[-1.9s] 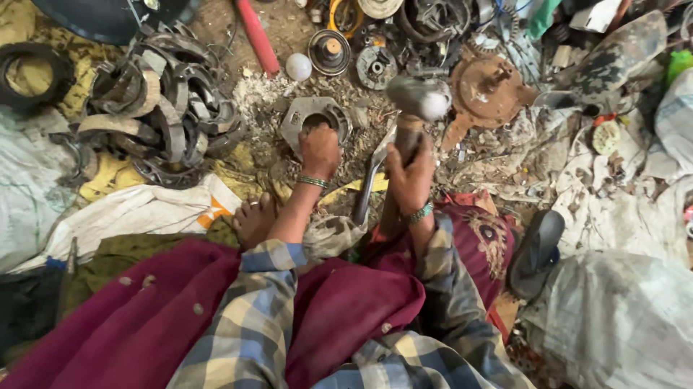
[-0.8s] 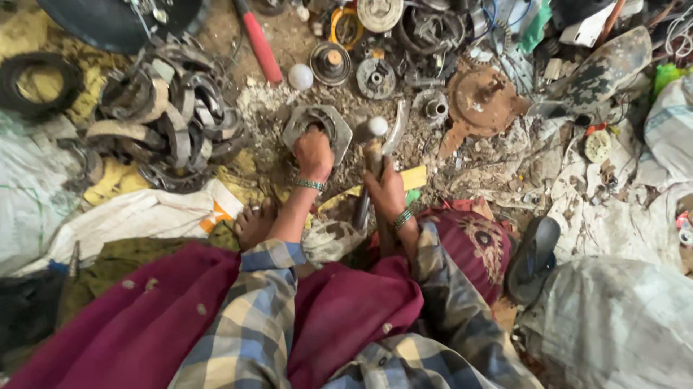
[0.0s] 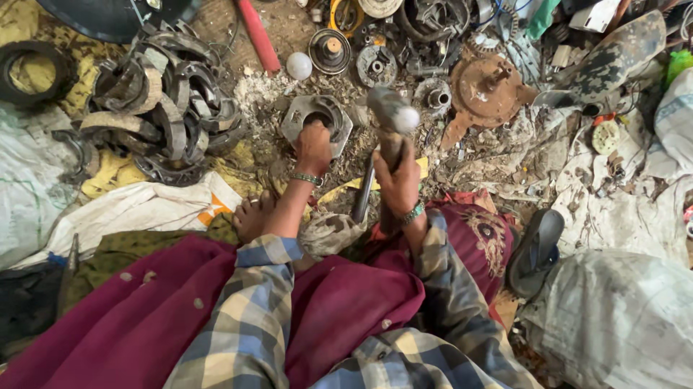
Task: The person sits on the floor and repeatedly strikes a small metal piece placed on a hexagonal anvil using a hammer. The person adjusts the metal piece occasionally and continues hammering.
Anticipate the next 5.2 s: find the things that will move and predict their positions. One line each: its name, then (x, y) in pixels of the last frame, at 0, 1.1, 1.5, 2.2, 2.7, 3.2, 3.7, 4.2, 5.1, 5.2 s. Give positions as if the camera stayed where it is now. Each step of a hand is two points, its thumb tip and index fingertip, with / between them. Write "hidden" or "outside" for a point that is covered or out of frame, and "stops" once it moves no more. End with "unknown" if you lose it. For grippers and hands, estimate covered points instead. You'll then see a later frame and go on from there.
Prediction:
wooden-handled hammer: (392, 143) (376, 153) (387, 143) (368, 153) (383, 151) (399, 145) (410, 142) (450, 156) (450, 181) (450, 181)
curved machete blade with dark handle: (368, 178) (368, 178) (368, 178) (368, 178) (368, 178) (368, 178) (368, 178) (368, 178) (393, 153) (394, 152)
left hand: (336, 144)/(327, 140) (326, 132)/(326, 136) (334, 140)/(333, 142) (336, 138)/(335, 140) (337, 137)/(334, 139) (331, 136)/(332, 137) (335, 133)/(332, 128) (342, 127)/(329, 117) (319, 119)/(307, 105) (318, 116)/(304, 102)
right hand: (378, 157)/(399, 137) (365, 162)/(383, 147) (373, 153)/(393, 133) (360, 166)/(376, 155) (370, 162)/(390, 147) (379, 156)/(398, 144) (398, 146)/(406, 144) (444, 148)/(443, 153) (365, 176)/(387, 169) (366, 178)/(387, 171)

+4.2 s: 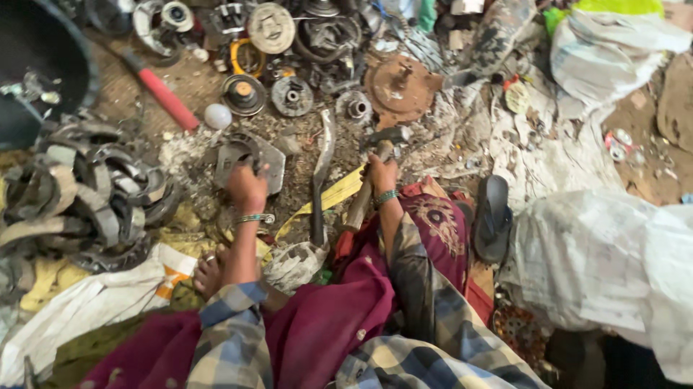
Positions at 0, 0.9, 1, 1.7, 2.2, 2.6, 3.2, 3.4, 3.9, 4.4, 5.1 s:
wooden-handled hammer: (378, 160) (384, 183) stops
curved machete blade with dark handle: (322, 171) (324, 176) (325, 175) (306, 178) (258, 183) (330, 170) (270, 164) (236, 172) (246, 170) (244, 174) (317, 137)
small curved metal brake shoe: (245, 149) (230, 155) (230, 151) (232, 160) (231, 162) (233, 165) (227, 164) (227, 166) (229, 169) (232, 169) (232, 164)
left hand: (267, 166)/(251, 160) (241, 166)/(225, 156) (240, 163)/(222, 153) (243, 172)/(231, 162) (240, 175)/(229, 165) (242, 175)/(230, 162) (241, 174)/(230, 163) (238, 172)/(226, 161) (236, 173)/(224, 170) (238, 169)/(226, 168) (245, 174)/(233, 170)
right hand: (370, 154)/(372, 158) (307, 203)/(327, 189) (308, 204)/(327, 191) (316, 189)/(317, 186) (301, 205)/(304, 190) (306, 187)/(312, 178) (298, 192)/(304, 183) (298, 202)/(304, 187) (301, 201)/(307, 186) (299, 199)/(304, 188) (316, 180)/(319, 183)

